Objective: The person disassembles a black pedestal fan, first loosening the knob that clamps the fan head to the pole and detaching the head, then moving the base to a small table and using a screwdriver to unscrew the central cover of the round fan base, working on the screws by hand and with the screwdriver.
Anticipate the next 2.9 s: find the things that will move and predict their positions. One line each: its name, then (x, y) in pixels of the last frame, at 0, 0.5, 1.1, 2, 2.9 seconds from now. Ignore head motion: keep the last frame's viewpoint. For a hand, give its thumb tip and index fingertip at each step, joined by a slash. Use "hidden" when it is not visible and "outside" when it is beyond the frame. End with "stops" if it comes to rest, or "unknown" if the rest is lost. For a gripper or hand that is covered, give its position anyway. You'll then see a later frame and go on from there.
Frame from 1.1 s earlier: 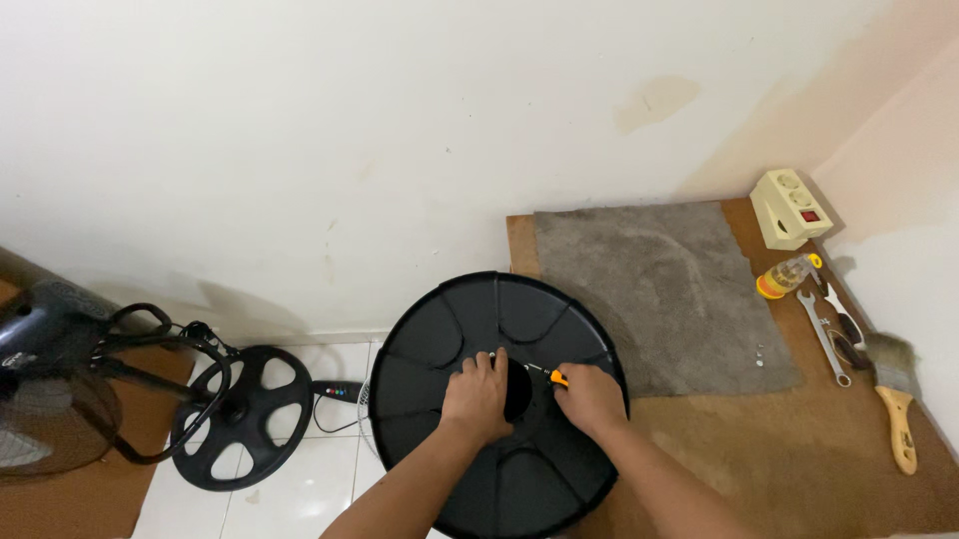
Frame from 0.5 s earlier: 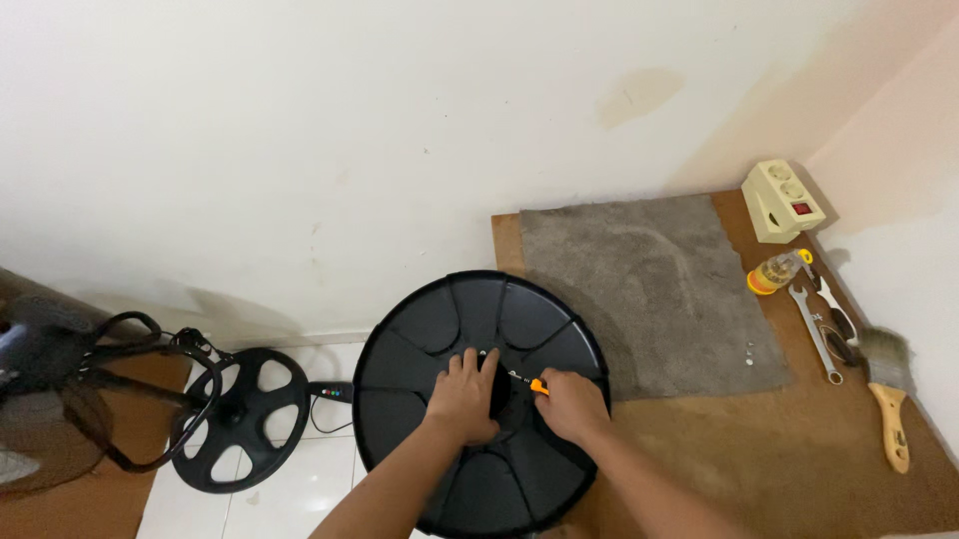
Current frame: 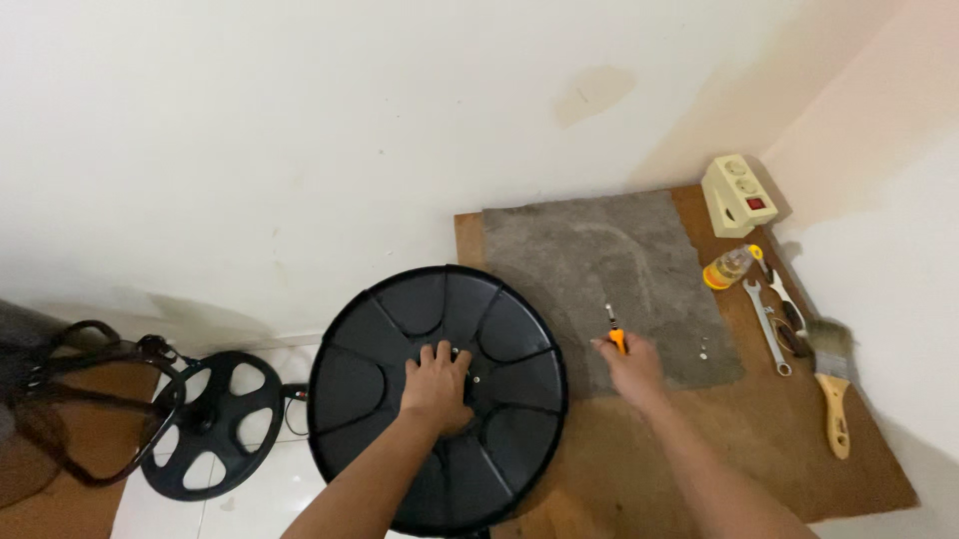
orange-handled screwdriver: (617, 338) (733, 356) (654, 337) (536, 355) (489, 371)
left hand: (462, 411)/(461, 357) (454, 406)/(462, 355) (449, 403)/(458, 350) (459, 404)/(430, 323) (467, 404)/(452, 324)
right hand: (597, 344)/(603, 351) (714, 359)/(714, 363) (637, 342)/(636, 350) (534, 365)/(541, 350) (494, 373)/(494, 365)

